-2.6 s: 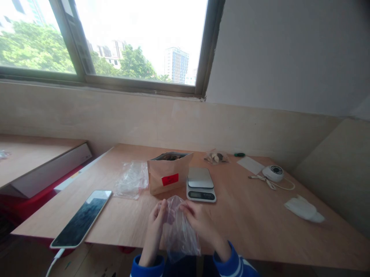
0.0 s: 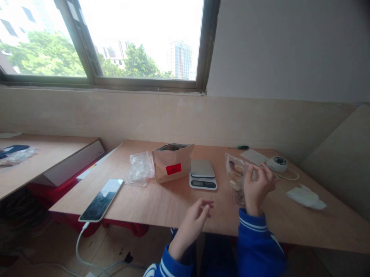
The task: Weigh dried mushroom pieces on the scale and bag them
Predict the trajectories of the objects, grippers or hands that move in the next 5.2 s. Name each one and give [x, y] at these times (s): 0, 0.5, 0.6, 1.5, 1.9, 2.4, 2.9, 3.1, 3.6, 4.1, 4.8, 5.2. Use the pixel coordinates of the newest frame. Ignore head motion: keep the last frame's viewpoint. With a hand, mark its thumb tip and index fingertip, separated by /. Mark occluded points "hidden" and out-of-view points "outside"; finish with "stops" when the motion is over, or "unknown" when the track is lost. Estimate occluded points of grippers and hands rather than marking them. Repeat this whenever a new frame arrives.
clear zip bag: [238, 181] [208, 205] [203, 207] [187, 196] [190, 196] [202, 181] [176, 185] [172, 184] [173, 188] [170, 186] [165, 183] [168, 180]
tan dried mushroom slices: hidden hidden hidden hidden hidden hidden hidden hidden [179, 186] [188, 160] hidden hidden
left hand: [209, 205]/[214, 203] [203, 201]/[202, 205] [198, 198]/[193, 203] [192, 195]/[193, 202] [201, 201]/[199, 209] [194, 200]/[192, 186] [175, 191]/[175, 182] [173, 190]/[176, 181] [168, 189]/[174, 182] unknown
right hand: [252, 165]/[249, 167] [229, 190]/[224, 187] [218, 189]/[225, 183] [196, 198]/[193, 198] [204, 196]/[203, 199] [217, 168]/[215, 172] [189, 181]/[186, 179] [178, 191]/[175, 175] [177, 191]/[176, 180] [192, 166]/[191, 155] [178, 155]/[172, 155] [174, 189]/[171, 186]

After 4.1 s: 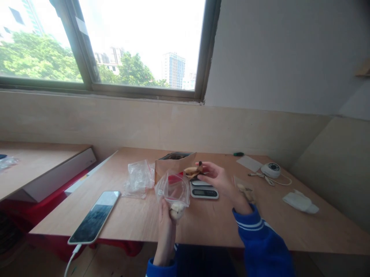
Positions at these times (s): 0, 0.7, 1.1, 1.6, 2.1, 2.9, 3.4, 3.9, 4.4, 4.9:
clear zip bag: [175, 198] [171, 196] [173, 192] [159, 190] [153, 195] [165, 198] [139, 172] [144, 175] stops
clear zip bag: [246, 191] [246, 191] [246, 191] [246, 191] [246, 191] [246, 191] [247, 194] [238, 193] [202, 217] [197, 205]
pale dried mushroom pieces: hidden [173, 202] [175, 203] [187, 159] [179, 160] [179, 160] hidden hidden hidden hidden
right hand: [198, 177]/[196, 165] [184, 166]/[177, 165] [180, 202]/[176, 199] [187, 163]/[187, 155] [172, 185]/[172, 170] [176, 205]/[174, 206] [238, 206]/[240, 196] [249, 193]/[245, 192] [207, 220]/[198, 221] [198, 222]/[196, 217]

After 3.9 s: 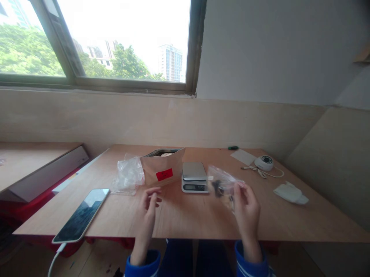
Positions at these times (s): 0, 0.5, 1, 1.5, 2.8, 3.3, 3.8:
clear zip bag: [224, 187] [182, 213] [177, 202] [182, 204] [195, 208] [193, 206] [172, 193]
dark dried mushroom pieces: hidden hidden hidden hidden [188, 210] [186, 209] [177, 203]
left hand: [156, 193]/[158, 191] [175, 199]/[178, 210] [186, 204]/[181, 217] [189, 209]/[184, 222] [186, 212]/[185, 199] [184, 210]/[182, 205] [172, 201]/[170, 200]
right hand: [235, 187]/[233, 185] [189, 216]/[181, 217] [181, 217]/[181, 212] [190, 213]/[187, 220] [189, 217]/[190, 197] [189, 217]/[190, 203] [199, 196]/[199, 187]

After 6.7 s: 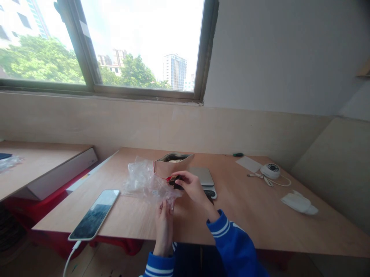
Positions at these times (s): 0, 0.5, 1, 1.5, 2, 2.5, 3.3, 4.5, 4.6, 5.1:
clear zip bag: [164, 192] [165, 196] [166, 195] [166, 195] [166, 196] [159, 201] [162, 203] [141, 171] [142, 175] [138, 177]
brown paper pouch with red label: [174, 167] [174, 167] [174, 167] [172, 172] [174, 174] [179, 190] [178, 186] [171, 164] stops
dark dried mushroom pieces: [177, 182] [176, 159] [176, 161] [173, 159] hidden hidden hidden hidden hidden hidden
left hand: [167, 200]/[166, 197] [166, 203]/[166, 201] [166, 204]/[166, 201] [167, 203]/[166, 201] [167, 203]/[167, 198] [168, 203]/[167, 195] [169, 204]/[166, 194] [133, 168]/[132, 160] [134, 170]/[134, 164] [155, 179]/[155, 175]
right hand: [175, 180]/[173, 175] [176, 158]/[173, 154] [181, 161]/[177, 157] [182, 160]/[178, 160] [188, 161]/[182, 160] [208, 207]/[205, 203] [186, 203]/[180, 201] [181, 152]/[177, 149] [181, 152]/[178, 150] [181, 159]/[180, 154]

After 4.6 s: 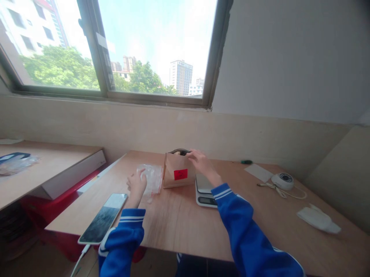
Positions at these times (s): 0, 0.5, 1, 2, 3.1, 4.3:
left hand: [143, 174]/[143, 169] [162, 184]/[162, 179] [152, 180]/[156, 180] [121, 208]/[103, 208] unknown
right hand: [190, 158]/[187, 156] [190, 165]/[189, 160] [187, 188]/[184, 188] [255, 209]/[256, 205] [257, 213]/[255, 208] [258, 214]/[254, 208]

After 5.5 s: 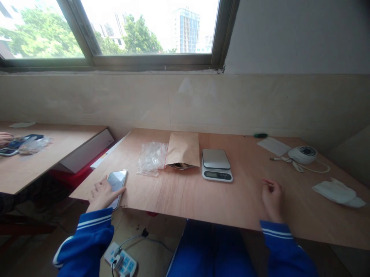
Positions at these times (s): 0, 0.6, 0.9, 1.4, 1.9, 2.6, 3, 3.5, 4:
dark dried mushroom slice: hidden hidden hidden hidden hidden hidden [179, 170] [186, 177] [219, 159]
left hand: [125, 184]/[106, 174] [130, 179]/[107, 174] [127, 183]/[103, 179] [128, 186]/[111, 181] [170, 169]/[164, 158] [174, 163]/[176, 159] [174, 163]/[176, 160] [175, 163]/[177, 161] [176, 164]/[178, 162]
right hand: [265, 186]/[262, 181] [194, 182]/[189, 178] [180, 171]/[181, 162] [183, 170]/[182, 164] [183, 174]/[186, 166] [186, 173]/[186, 166] [180, 176]/[181, 169] [191, 179]/[187, 176] [214, 166]/[211, 160]

